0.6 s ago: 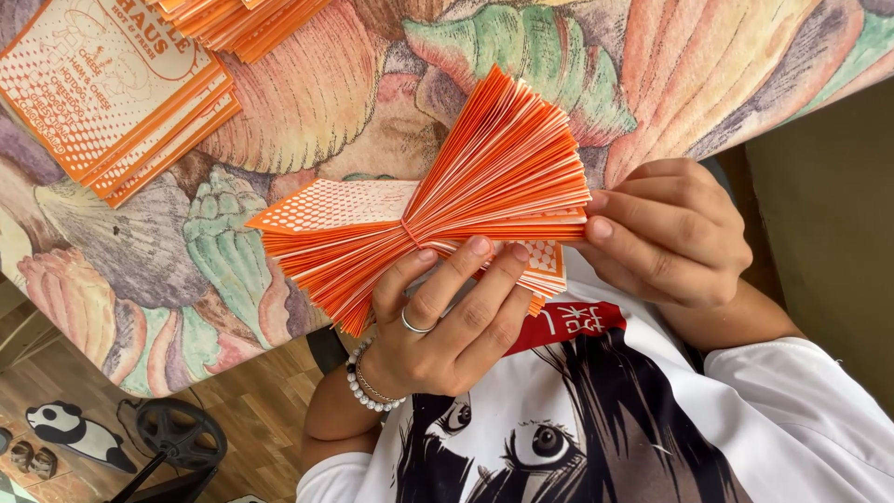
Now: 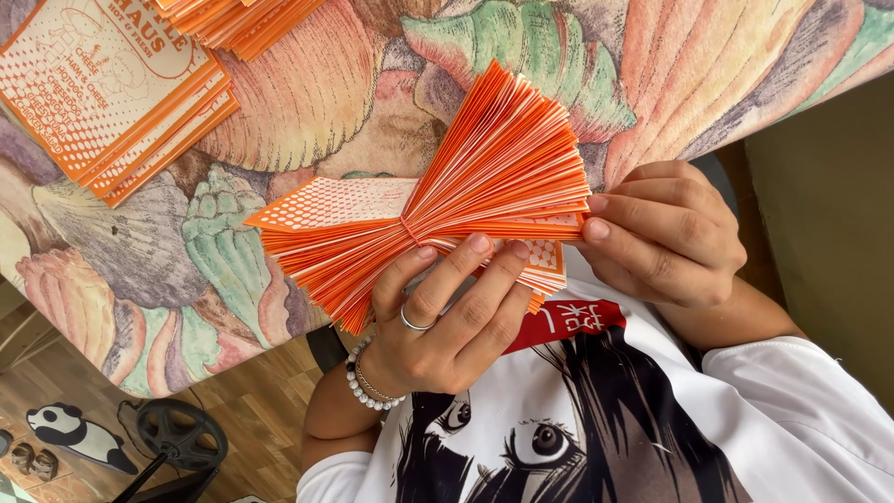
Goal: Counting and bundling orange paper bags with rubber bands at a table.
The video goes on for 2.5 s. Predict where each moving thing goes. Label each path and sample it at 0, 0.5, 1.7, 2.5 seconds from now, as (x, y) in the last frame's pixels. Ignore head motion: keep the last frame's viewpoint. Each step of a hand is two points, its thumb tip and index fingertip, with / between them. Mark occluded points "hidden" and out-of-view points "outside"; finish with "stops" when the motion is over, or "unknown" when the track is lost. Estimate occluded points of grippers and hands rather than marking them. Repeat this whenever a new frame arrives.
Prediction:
left hand: (518, 292)/(522, 289) (524, 291)/(523, 289) (519, 288)/(522, 285) (533, 256)/(530, 239)
right hand: (586, 230)/(589, 221) (570, 232)/(595, 205) (581, 208)/(593, 185) (580, 270)/(587, 266)

